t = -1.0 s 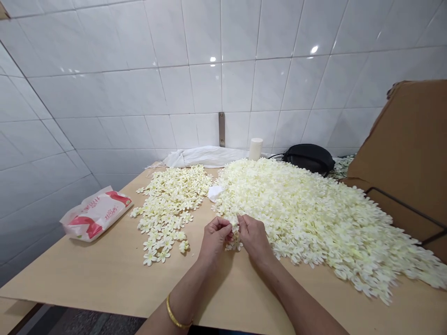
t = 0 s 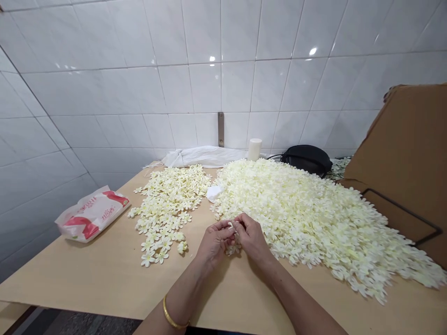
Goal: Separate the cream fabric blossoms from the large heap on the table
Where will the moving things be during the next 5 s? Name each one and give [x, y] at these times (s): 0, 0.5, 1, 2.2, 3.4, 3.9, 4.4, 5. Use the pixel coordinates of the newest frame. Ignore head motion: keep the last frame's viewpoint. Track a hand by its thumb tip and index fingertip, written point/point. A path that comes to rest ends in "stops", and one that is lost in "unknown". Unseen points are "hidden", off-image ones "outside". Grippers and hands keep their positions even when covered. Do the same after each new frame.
left hand: [238, 230]/[235, 225] [235, 226]/[229, 231] [233, 220]/[232, 230] [230, 221]/[226, 224] [229, 222]/[223, 222] [229, 224]/[224, 223] [231, 225]/[226, 230] [231, 228]/[229, 231]
right hand: [235, 222]/[237, 230] [234, 217]/[239, 230] [235, 216]/[241, 230] [233, 218]/[242, 232] [232, 221]/[244, 232] [237, 218]/[250, 230] [226, 226]/[228, 232] [226, 226]/[231, 229]

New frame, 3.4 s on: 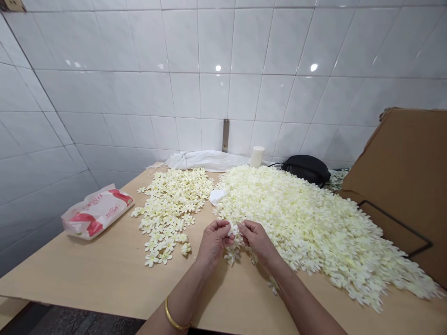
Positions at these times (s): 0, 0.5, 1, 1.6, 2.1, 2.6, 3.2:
left hand: [233, 226]/[227, 225] [234, 228]/[228, 226] [235, 229]/[230, 234] [235, 232]/[233, 235] [233, 224]/[233, 234] stops
right hand: [236, 225]/[246, 237] [241, 222]/[253, 235] [231, 230]/[232, 236] [231, 229]/[234, 233] [232, 223]/[240, 236] [232, 222]/[240, 237] [239, 236]/[242, 245]

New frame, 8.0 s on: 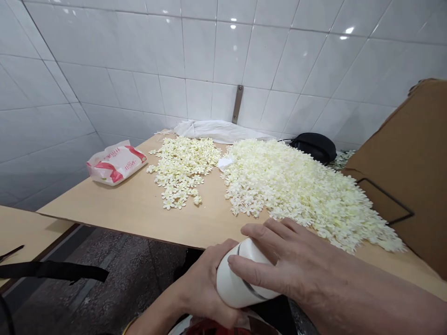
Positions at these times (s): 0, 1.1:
cream thermos bottle: [234, 282] [239, 268]
cream thermos lid: [260, 267] [321, 249]
left hand: [248, 328]/[253, 263] [254, 298]/[245, 250]
right hand: [276, 287]/[237, 271] [315, 252]/[328, 244]

